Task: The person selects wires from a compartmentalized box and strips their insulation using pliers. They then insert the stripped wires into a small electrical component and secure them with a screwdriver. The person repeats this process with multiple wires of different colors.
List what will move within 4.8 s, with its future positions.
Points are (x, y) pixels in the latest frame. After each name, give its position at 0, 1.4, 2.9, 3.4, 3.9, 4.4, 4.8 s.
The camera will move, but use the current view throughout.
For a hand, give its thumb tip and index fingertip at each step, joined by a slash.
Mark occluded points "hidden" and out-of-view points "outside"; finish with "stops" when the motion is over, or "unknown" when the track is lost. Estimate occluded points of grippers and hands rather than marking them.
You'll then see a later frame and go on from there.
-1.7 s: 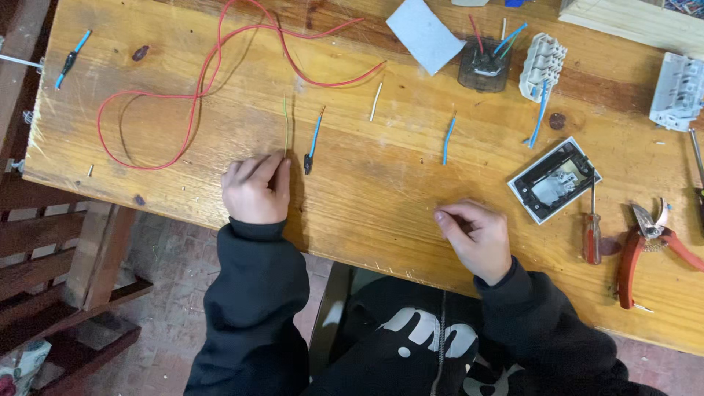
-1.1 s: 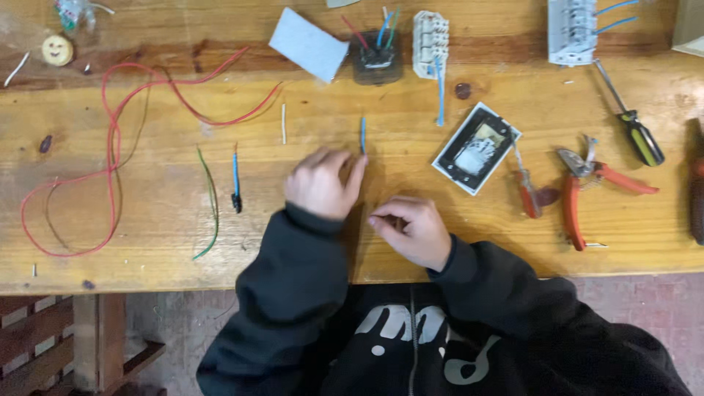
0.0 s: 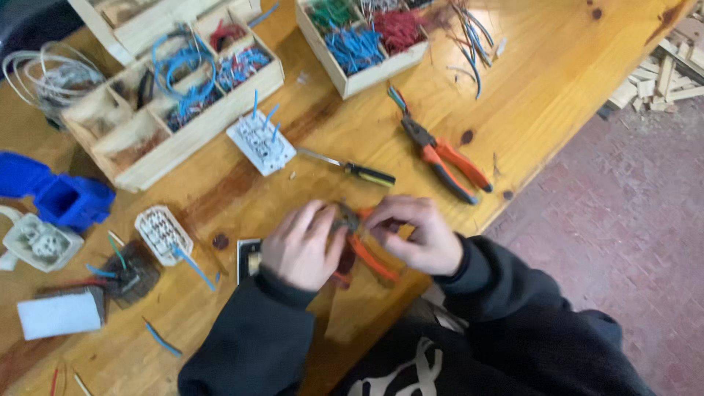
short green wire: hidden hidden (284, 381) outside (269, 380) (255, 343) (260, 341)
left hand: (344, 227)/(334, 208) (373, 138)/(354, 94) (283, 380)/(285, 379) outside (262, 384)/(268, 377) (255, 344)/(258, 338) (260, 345)/(266, 340)
right hand: (372, 232)/(366, 231) outside/(330, 1) (289, 377)/(286, 385) outside (276, 370)/(275, 378) (316, 307)/(328, 331) (272, 342)/(253, 327)

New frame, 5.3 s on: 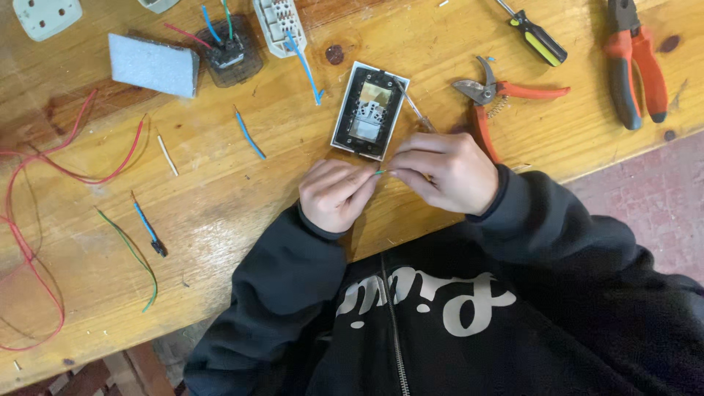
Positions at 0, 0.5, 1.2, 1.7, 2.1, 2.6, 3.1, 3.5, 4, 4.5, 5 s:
short green wire: (378, 173) (406, 160) (465, 141) (407, 169) (381, 179) (405, 177) (378, 180) (376, 180) (398, 171) (377, 179) (373, 178)
orange and grey combination pliers: (631, 57) (631, 57) (650, 52) (521, 175) (471, 154) (484, 176) (480, 158) (472, 155) (476, 165) (479, 170) (470, 161)
left hand: (373, 173)/(376, 170) (402, 161)/(402, 156) (464, 144)/(468, 135) (414, 168)/(418, 161) (396, 173)/(398, 172) (410, 178)/(406, 177) (397, 174)/(399, 170) (396, 172)/(398, 175) (399, 168)/(401, 171) (395, 170)/(397, 168) (394, 170)/(393, 168)
right hand: (392, 166)/(390, 173) (557, 105)/(554, 103) (625, 72)/(630, 68) (507, 187)/(512, 186) (465, 157)/(504, 150) (479, 186)/(507, 183) (469, 165)/(514, 158) (473, 149)/(505, 155) (470, 170)/(469, 144) (478, 175)/(481, 159) (464, 161)/(506, 166)

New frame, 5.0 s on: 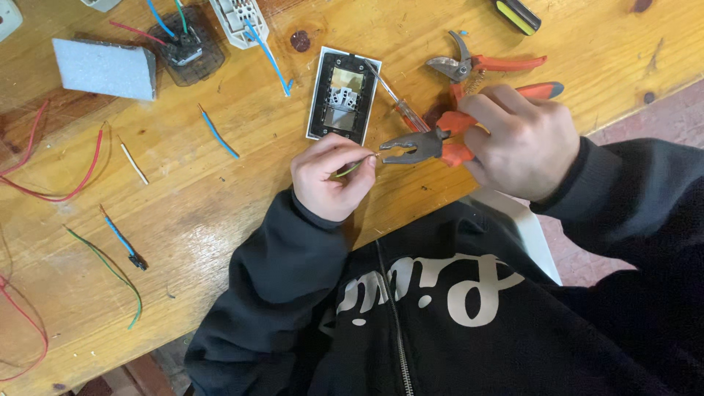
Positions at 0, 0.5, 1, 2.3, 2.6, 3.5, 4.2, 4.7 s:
short green wire: (352, 166) (354, 164) (354, 168) (375, 166) (360, 166) (373, 168) (356, 168) (354, 166)
orange and grey combination pliers: (451, 140) (453, 139) (447, 137) (464, 148) (465, 147) (466, 150) (466, 147) (471, 143)
left hand: (373, 156)/(372, 154) (372, 154)/(371, 154) (374, 152)/(374, 152) (383, 167)/(385, 158) (382, 167)/(391, 158) (385, 169)/(390, 159) (378, 162)/(385, 163) (380, 166)/(378, 159)
right hand: (445, 140)/(488, 141) (448, 140)/(494, 145) (451, 133)/(491, 144) (457, 147)/(497, 137) (462, 149)/(488, 132) (457, 158)/(489, 137) (461, 150)/(494, 136) (464, 139)/(505, 134)

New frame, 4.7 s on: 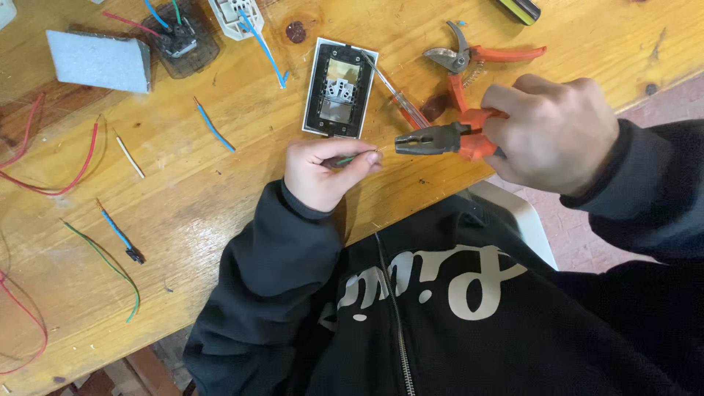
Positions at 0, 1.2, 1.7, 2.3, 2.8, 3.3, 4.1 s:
short green wire: (351, 158) (355, 158) (352, 165) (366, 168) (353, 168) (353, 171) (366, 164)
orange and grey combination pliers: (469, 135) (461, 141) (460, 146) (480, 152) (460, 140) (458, 145) (463, 150)
right hand: (462, 131)/(504, 126) (452, 145)/(490, 131) (458, 149)/(494, 134) (499, 168)/(518, 145) (454, 149)/(485, 126) (449, 153)/(491, 137) (460, 155)/(505, 145)

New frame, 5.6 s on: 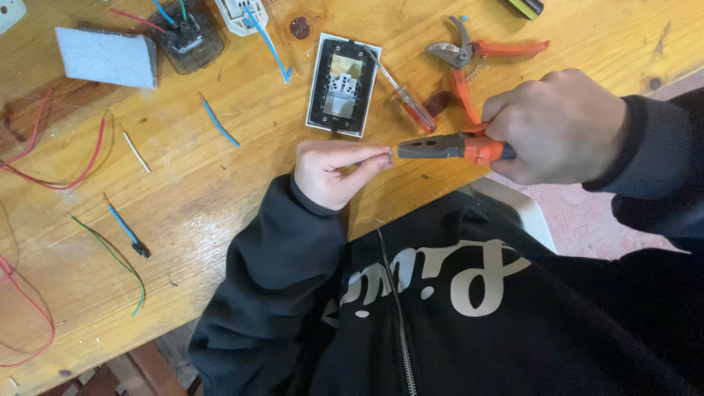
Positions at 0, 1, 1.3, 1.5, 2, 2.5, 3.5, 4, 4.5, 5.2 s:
short green wire: (370, 161) (370, 162) (353, 163) (355, 162) (352, 160) (359, 159) (372, 127) (368, 137) (377, 138) (370, 127)
orange and grey combination pliers: (472, 146) (473, 151) (490, 141) (475, 145) (465, 144) (464, 143) (603, 16) (598, 3) (593, 10) (593, 10)
left hand: (388, 160)/(389, 149) (388, 161)/(387, 151) (381, 158)/(376, 152) (382, 158)/(376, 152) (379, 156)/(373, 150) (378, 149)/(376, 146) (375, 131)/(381, 123) (382, 134)/(384, 128) (389, 136)/(388, 138) (362, 125)/(366, 116)
right hand: (483, 163)/(512, 141) (485, 167)/(515, 149) (499, 148)/(537, 141) (473, 154)/(517, 140) (465, 147)/(496, 131) (464, 152)/(504, 140) (591, 41)/(621, 50) (583, 3)/(602, 16) (390, 130)/(386, 133) (374, 142)/(370, 130)

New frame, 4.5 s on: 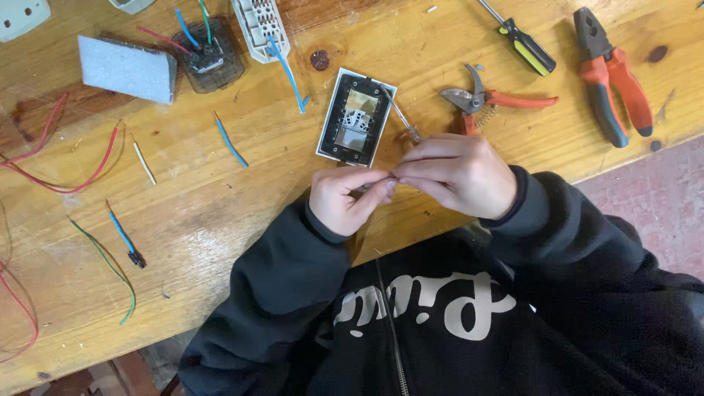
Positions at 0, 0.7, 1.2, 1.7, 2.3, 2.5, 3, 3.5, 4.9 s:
short green wire: (385, 180) (380, 170) (401, 135) (400, 127) (384, 158) (388, 163) (405, 190) (394, 175) (263, 173)
black and white socket plate: (356, 118) (356, 118) (358, 119) (349, 127) (354, 177) (350, 180) (348, 181) (346, 179) (317, 195)
small red-handled screwdriver: (407, 123) (407, 123) (407, 123) (418, 98) (423, 119) stops
left hand: (397, 180)/(396, 181) (372, 168)/(378, 160) (329, 140)/(323, 125) (329, 161)/(322, 143) (342, 215)/(334, 189) (339, 206)/(331, 188) (353, 197)/(337, 175) (346, 191)/(330, 168) (239, 160)/(225, 150)
right hand: (399, 175)/(395, 177) (382, 183)/(379, 172) (398, 146)/(399, 148) (396, 134)/(397, 137) (392, 161)/(387, 163) (397, 173)/(385, 170) (391, 187)/(382, 187) (390, 175)/(386, 166) (282, 190)/(271, 193)

